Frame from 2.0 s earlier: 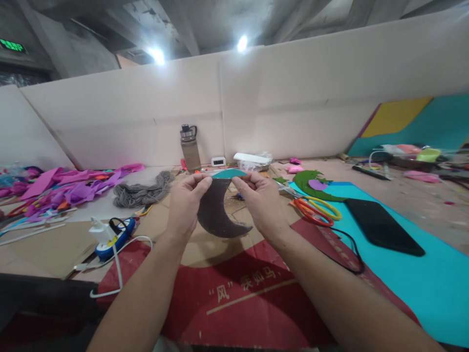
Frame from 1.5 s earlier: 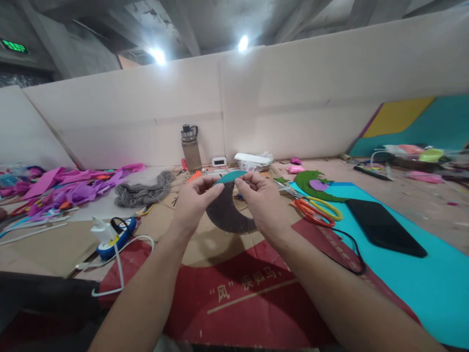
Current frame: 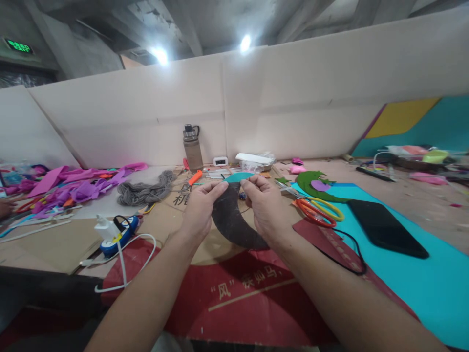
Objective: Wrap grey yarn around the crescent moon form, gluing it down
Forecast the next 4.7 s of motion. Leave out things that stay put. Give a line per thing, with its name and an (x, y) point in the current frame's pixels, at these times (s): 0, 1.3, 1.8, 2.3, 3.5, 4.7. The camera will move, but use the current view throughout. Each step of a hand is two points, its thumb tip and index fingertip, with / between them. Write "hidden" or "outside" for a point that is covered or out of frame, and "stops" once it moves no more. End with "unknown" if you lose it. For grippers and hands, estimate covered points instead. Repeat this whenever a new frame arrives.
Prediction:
yarn-wrapped crescent moon form: (229, 217) (228, 218) (231, 215) (230, 217) (205, 211) (223, 193)
loose grey yarn strand: hidden hidden hidden hidden (232, 208) (236, 218)
left hand: (230, 182)/(230, 185) (227, 182)/(227, 182) (232, 185)/(232, 182) (231, 182)/(230, 181) (213, 175)/(212, 175) (227, 180)/(222, 180)
right hand: (240, 178)/(245, 186) (242, 180)/(248, 188) (246, 178)/(250, 185) (245, 178)/(249, 186) (238, 187)/(238, 186) (234, 196)/(241, 199)

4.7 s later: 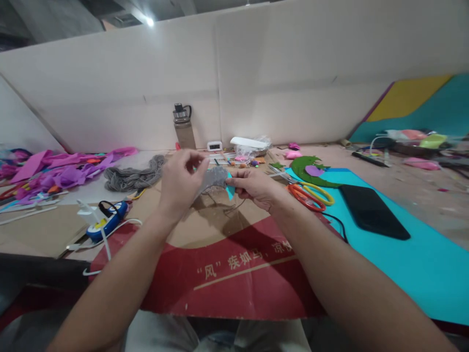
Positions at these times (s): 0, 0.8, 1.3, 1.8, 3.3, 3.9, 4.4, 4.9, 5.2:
yarn-wrapped crescent moon form: (210, 178) (186, 145) (188, 151) (188, 151) (176, 148) (159, 149) (161, 151) (165, 150) (167, 149)
blue hot glue gun: hidden (237, 181) hidden hidden hidden (249, 182) (254, 158) (243, 161) (241, 162)
loose grey yarn strand: (224, 203) (232, 193) (232, 193) (231, 194) (220, 192) (205, 195) stops
left hand: (214, 164)/(208, 164) (225, 162)/(224, 163) (226, 170)/(222, 174) (228, 183)/(226, 174) (214, 177)/(210, 170) (197, 168)/(190, 164) (199, 170)/(192, 167) (202, 170)/(196, 169) (205, 170)/(197, 170)
right hand: (222, 181)/(230, 184) (231, 168)/(232, 168) (232, 170)/(235, 165) (229, 172)/(235, 166) (225, 174)/(228, 179) (252, 191)/(258, 193) (248, 178)/(251, 168) (237, 174)/(240, 171) (236, 176)/(239, 173)

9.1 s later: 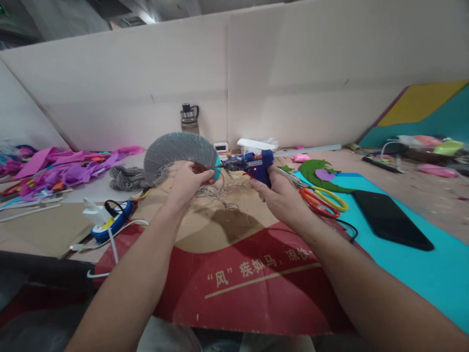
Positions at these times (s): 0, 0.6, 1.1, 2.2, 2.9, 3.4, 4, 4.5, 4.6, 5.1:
yarn-wrapped crescent moon form: (179, 147) (181, 147) (181, 147) (181, 146) (177, 146) (179, 145) (181, 146) (184, 147) (185, 148) (195, 148)
blue hot glue gun: (256, 163) (262, 161) (264, 160) (265, 159) (257, 164) (263, 160) (256, 180) hidden hidden hidden
loose grey yarn strand: (218, 198) (218, 198) (218, 198) (218, 198) (218, 198) (218, 198) (218, 198) (228, 190) (229, 190) (237, 191)
left hand: (217, 171)/(210, 169) (218, 173)/(211, 171) (219, 173)/(212, 171) (219, 173)/(212, 171) (216, 170)/(207, 169) (217, 171)/(210, 169) (219, 173)/(212, 169) (219, 177)/(215, 171) (220, 178)/(217, 172) (225, 183)/(223, 177)
right hand: (251, 178)/(253, 178) (254, 174)/(256, 171) (255, 173)/(256, 169) (256, 173)/(257, 170) (250, 179)/(252, 176) (255, 174)/(257, 173) (255, 180)/(265, 179) (229, 172)/(231, 175) (232, 168)/(231, 170) (237, 166)/(238, 167)

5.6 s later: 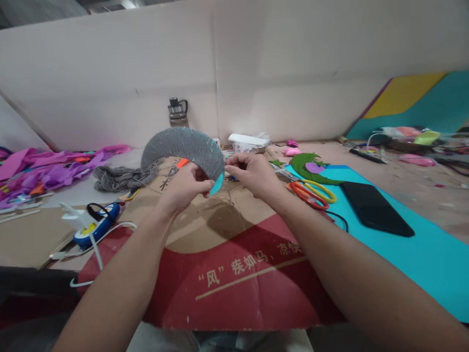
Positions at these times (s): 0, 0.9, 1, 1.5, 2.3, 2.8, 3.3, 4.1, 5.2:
yarn-wrapped crescent moon form: (182, 143) (185, 141) (184, 140) (186, 140) (182, 141) (193, 151) (192, 149) (178, 141) (187, 151)
loose grey yarn strand: (227, 188) (227, 192) (227, 192) (227, 193) (226, 196) (225, 193) (225, 192) (223, 192) (231, 197)
left hand: (216, 186)/(216, 176) (221, 185)/(219, 174) (221, 187)/(219, 173) (220, 188)/(219, 172) (219, 182)/(215, 183) (221, 182)/(218, 182) (219, 178)/(216, 178) (210, 169)/(206, 169) (220, 181)/(220, 177)
right hand: (224, 166)/(225, 170) (227, 174)/(228, 177) (227, 174)/(229, 177) (228, 173)/(230, 177) (223, 179)/(224, 182) (223, 175)/(225, 175) (226, 168)/(224, 176) (220, 168)/(218, 169) (216, 171)/(218, 174)

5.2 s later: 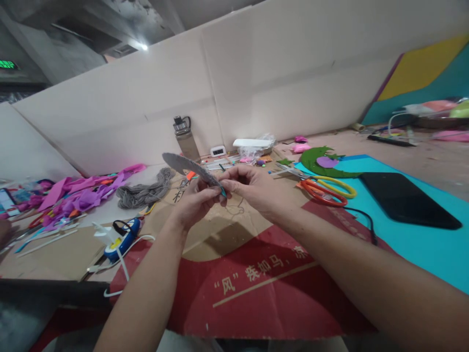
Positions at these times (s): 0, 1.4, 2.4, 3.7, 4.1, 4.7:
yarn-wrapped crescent moon form: (191, 166) (189, 165) (189, 174) (155, 171) (152, 173) (149, 174)
blue hot glue gun: hidden hidden hidden (252, 181) (256, 149) hidden
loose grey yarn strand: (234, 204) hidden (227, 194) (211, 191) stops
left hand: (224, 190)/(223, 186) (228, 192)/(229, 172) (214, 171)/(213, 166) (193, 166)/(188, 161) (186, 165)/(183, 166) (186, 164)/(182, 165)
right hand: (218, 181)/(221, 184) (224, 183)/(229, 190) (224, 187)/(227, 168) (255, 189)/(259, 189) (251, 167)/(252, 161) unknown

